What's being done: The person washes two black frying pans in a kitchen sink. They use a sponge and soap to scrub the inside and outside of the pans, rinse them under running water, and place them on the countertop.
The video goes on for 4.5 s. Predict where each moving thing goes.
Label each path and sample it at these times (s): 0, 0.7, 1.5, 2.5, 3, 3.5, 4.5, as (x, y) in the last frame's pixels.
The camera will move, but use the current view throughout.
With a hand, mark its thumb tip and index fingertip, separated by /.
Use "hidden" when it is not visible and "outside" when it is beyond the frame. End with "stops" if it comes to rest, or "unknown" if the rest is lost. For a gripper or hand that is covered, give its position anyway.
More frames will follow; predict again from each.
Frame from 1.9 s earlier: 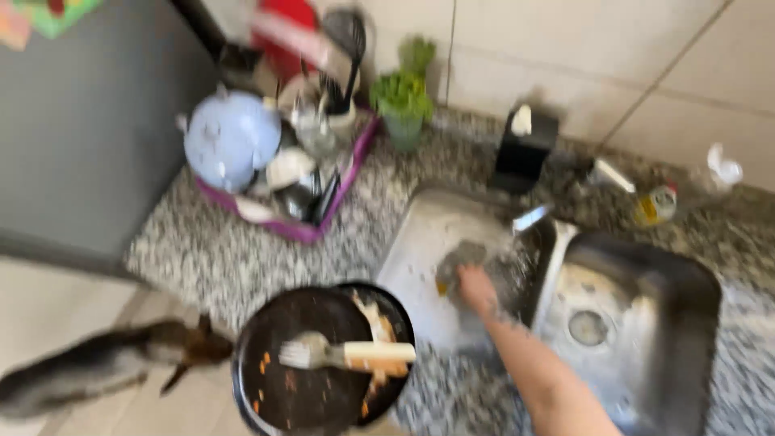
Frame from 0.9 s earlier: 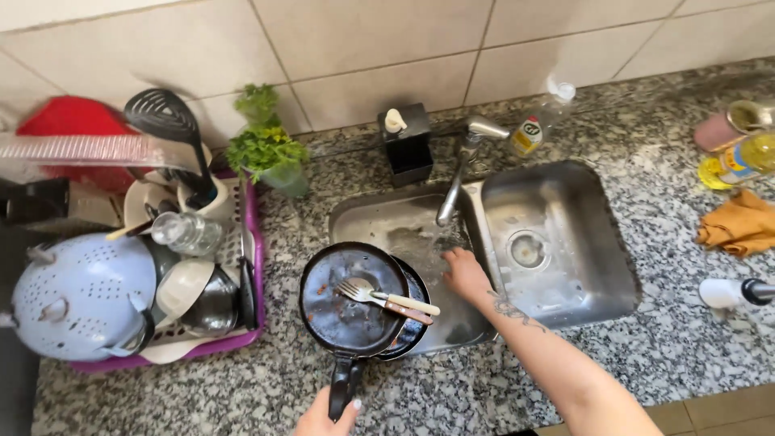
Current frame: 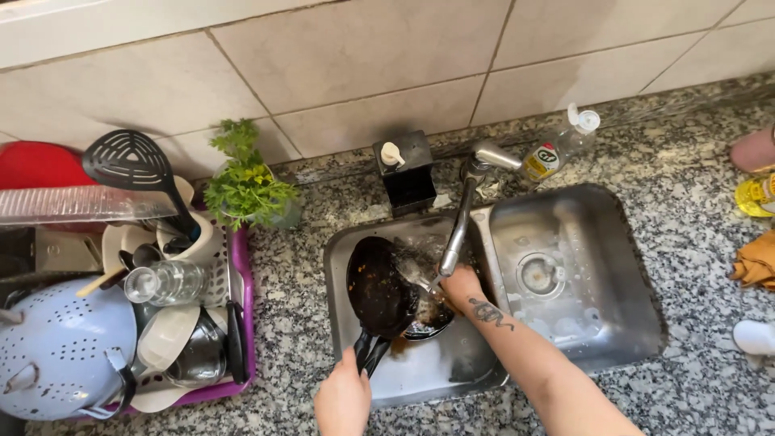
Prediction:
black frying pan: (379, 288) (372, 323) (371, 363) (377, 375) (364, 341) (355, 314) (358, 327)
bunch of cutlery: (421, 279) (455, 305) stops
Cif dish soap bottle: (557, 149) (557, 149) (465, 262) (487, 287) (566, 153) stops
left hand: (360, 372)/(351, 353) (354, 405)/(345, 388) outside outside unknown
right hand: (456, 299)/(440, 265) (495, 306)/(491, 295) (496, 277)/(427, 289) (488, 318)/(475, 287) (556, 162)/(580, 148) (520, 201)/(511, 165) (463, 300)/(459, 283)

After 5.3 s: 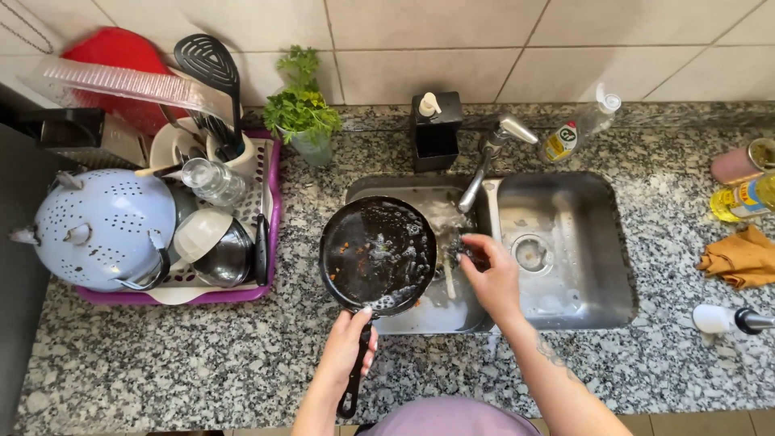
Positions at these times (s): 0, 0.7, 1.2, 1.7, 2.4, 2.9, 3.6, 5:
black frying pan: (378, 256) (414, 266) (384, 262) (356, 256) (333, 251) (346, 256) (397, 240) (380, 242)
steel wool scrubber: (467, 252) (401, 254) (465, 253) (453, 313) hidden hidden hidden hidden
yellow sponge: (415, 284) (415, 284) (415, 284) (415, 284) (414, 301) (412, 317) (396, 258) (463, 300)
left hand: (370, 309)/(373, 321) (406, 317)/(412, 308) (378, 310)/(383, 305) (355, 305)/(355, 313) (334, 302)/(336, 314) (344, 306)/(346, 317) (396, 289)/(408, 301) (377, 289)/(380, 292)
right hand: (463, 257)/(463, 241) (406, 260)/(401, 247) (469, 258)/(467, 247) (456, 312)/(457, 308) (413, 290)/(402, 283) (416, 315)/(421, 314) (399, 219)/(411, 249) (460, 304)/(463, 284)

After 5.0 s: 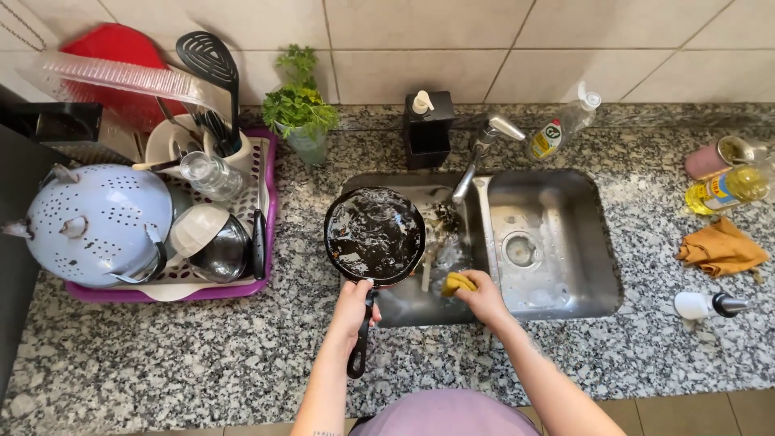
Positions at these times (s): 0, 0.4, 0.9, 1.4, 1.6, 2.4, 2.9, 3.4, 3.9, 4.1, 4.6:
black frying pan: (374, 236) (376, 238) (371, 237) (364, 223) (366, 233) (414, 255) (419, 252) (422, 259) (424, 258) (407, 255) (393, 247)
steel wool scrubber: hidden hidden hidden (428, 301) (439, 300) (393, 248) (405, 234) (423, 215) (396, 228) (418, 238) (447, 241)
yellow sponge: (458, 283) (451, 293) (405, 312) stops
left hand: (372, 283)/(375, 286) (371, 285)/(375, 288) (365, 284)/(365, 291) (353, 272)/(347, 259) (359, 279)/(362, 283) (406, 299)/(397, 268) (409, 300)/(402, 270) (413, 305)/(410, 284) (410, 304)/(406, 286) (397, 298)/(396, 281) (382, 295)/(371, 263)
right hand: (453, 297)/(455, 278) (442, 299)/(447, 288) (441, 296)/(438, 282) (439, 310)/(431, 305) (447, 306)/(443, 303) (398, 262)/(393, 254) (408, 246)/(404, 237) (422, 223)/(420, 215) (401, 237)/(396, 231) (421, 249)/(417, 243) (444, 242)/(443, 224)

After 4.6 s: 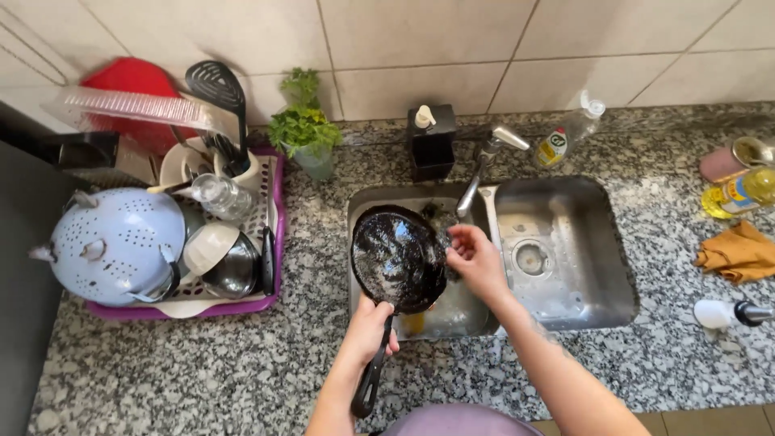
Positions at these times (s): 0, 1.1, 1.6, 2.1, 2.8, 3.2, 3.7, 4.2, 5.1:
black frying pan: (398, 259) (431, 243) (422, 249) (382, 239) (428, 244) (428, 241) (429, 245) (436, 249) (435, 251)
steel wool scrubber: (453, 252) (414, 248) (410, 247) (449, 325) (447, 229) (422, 238) (424, 240) (437, 218) (417, 237)
left hand: (388, 307)/(378, 275) (421, 286)/(417, 264) (413, 294)/(409, 281) (375, 284)/(363, 261) (418, 289)/(408, 261) (421, 285)/(415, 265) (421, 290)/(417, 267) (428, 294)/(423, 268) (423, 297)/(418, 266)
right hand: (449, 252)/(448, 234) (408, 249)/(414, 257) (410, 251)/(418, 261) (449, 333)/(451, 324) (450, 240)/(446, 238) (432, 248)/(425, 249) (432, 247)/(428, 249) (437, 227)/(437, 225) (418, 242)/(417, 243)

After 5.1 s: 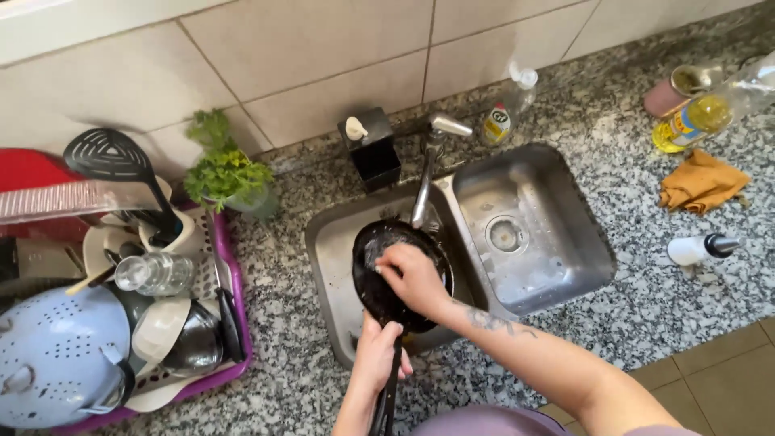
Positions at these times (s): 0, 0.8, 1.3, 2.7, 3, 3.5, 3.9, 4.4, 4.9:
black frying pan: (400, 274) (395, 275) (396, 275) (392, 269) (390, 271) (372, 269) (389, 282) (405, 291) (404, 286)
steel wool scrubber: (379, 260) (372, 267) (380, 275) (374, 286) (366, 279) (387, 306) (373, 314) (372, 261) (365, 282)
left hand: (397, 328)/(386, 292) (398, 330)/(387, 299) (397, 330)/(393, 310) (394, 326)/(388, 310) (394, 327)/(387, 308) (375, 328)/(366, 301) (388, 338)/(384, 316) (399, 345)/(392, 315) (397, 341)/(389, 316)
right hand: (381, 266)/(380, 266) (376, 275)/(379, 277) (383, 276)/(389, 281) (391, 292)/(384, 295) (389, 283)/(380, 284) (395, 309)/(392, 309) (385, 322)/(381, 321) (383, 268)/(378, 271) (379, 291)/(367, 296)

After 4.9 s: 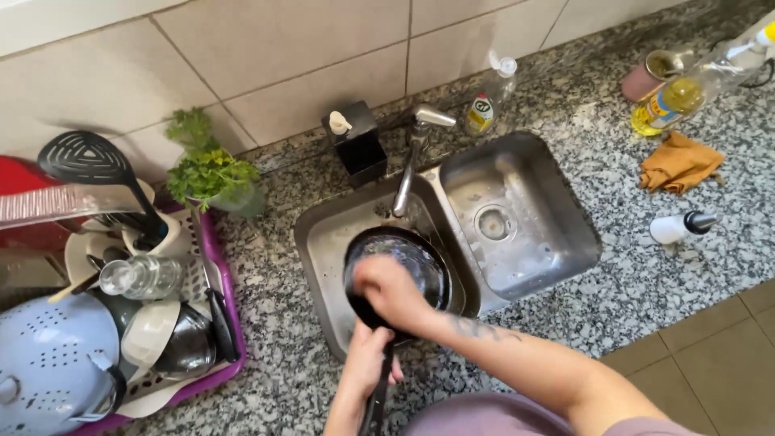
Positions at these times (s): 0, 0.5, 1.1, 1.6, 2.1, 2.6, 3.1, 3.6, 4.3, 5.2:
black frying pan: (395, 279) (391, 284) (383, 280) (364, 259) (345, 265) (360, 271) (363, 273) (368, 275) (360, 278) (361, 280)
steel wool scrubber: (356, 276) (350, 253) (337, 267) (321, 284) (350, 308) (338, 299) (369, 292) (381, 263) (381, 292) (377, 286)
left hand: (390, 333)/(382, 309) (386, 337)/(381, 316) (381, 335)/(374, 314) (384, 322)/(361, 291) (338, 312)/(351, 315) (360, 322)/(354, 308) (365, 324)/(358, 315) (375, 326)/(370, 314) (365, 327)/(358, 315) (368, 326)/(357, 310)
right hand: (371, 285)/(359, 290) (362, 260)/(352, 256) (349, 270)/(336, 270) (338, 288)/(327, 294) (365, 313)/(359, 319) (351, 307)/(340, 304) (381, 295)/(373, 300) (385, 265)/(384, 265) (381, 294)/(379, 293) (382, 291)/(377, 293)

